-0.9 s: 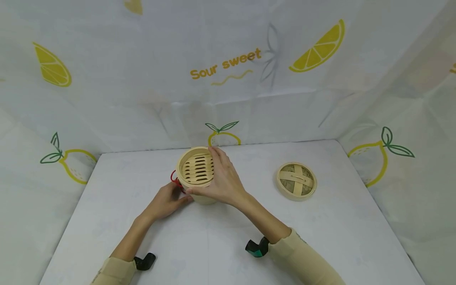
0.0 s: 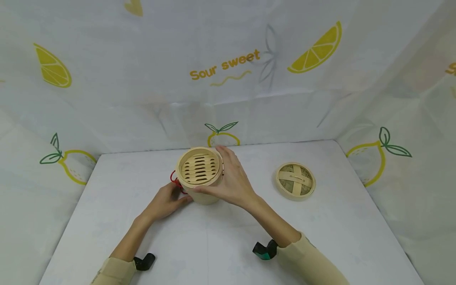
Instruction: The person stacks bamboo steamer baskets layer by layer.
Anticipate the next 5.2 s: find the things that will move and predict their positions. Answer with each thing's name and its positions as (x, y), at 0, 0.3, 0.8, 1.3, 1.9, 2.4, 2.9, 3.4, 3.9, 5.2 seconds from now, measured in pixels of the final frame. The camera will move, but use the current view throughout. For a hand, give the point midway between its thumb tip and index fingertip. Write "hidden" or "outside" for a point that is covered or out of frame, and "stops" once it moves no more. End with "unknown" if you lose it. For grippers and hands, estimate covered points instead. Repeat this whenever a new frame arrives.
right hand: (210, 167) (219, 167) (239, 168) (259, 168) (281, 171) (295, 173) (301, 175) stops

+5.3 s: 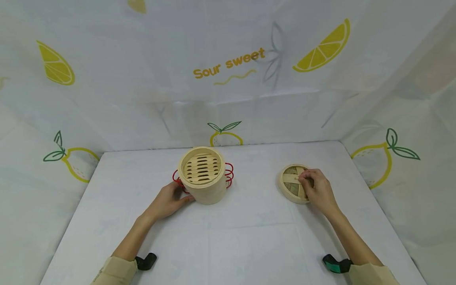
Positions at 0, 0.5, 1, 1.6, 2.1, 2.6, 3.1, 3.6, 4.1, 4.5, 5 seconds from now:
woven bamboo steamer lid: (299, 183) (298, 183) (297, 179) (294, 174) (290, 168) (283, 165) (276, 161) (271, 157) (262, 154) (256, 152) (248, 152)
right hand: (306, 179) (307, 179) (308, 176) (306, 170) (303, 166) (296, 162) (290, 158) (285, 155) (275, 153) (269, 150) (260, 149)

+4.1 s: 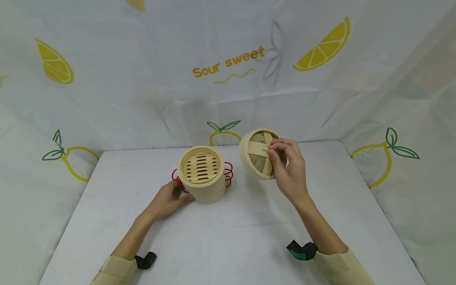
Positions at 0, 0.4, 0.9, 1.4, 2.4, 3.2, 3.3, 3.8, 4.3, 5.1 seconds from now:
woven bamboo steamer lid: (261, 154) (255, 152) (247, 151) (234, 152) (221, 154) (209, 155) (208, 155) (203, 157) (199, 158) (197, 160)
right hand: (275, 152) (269, 149) (259, 148) (245, 150) (231, 150) (218, 151) (217, 152) (211, 153) (206, 153) (203, 155)

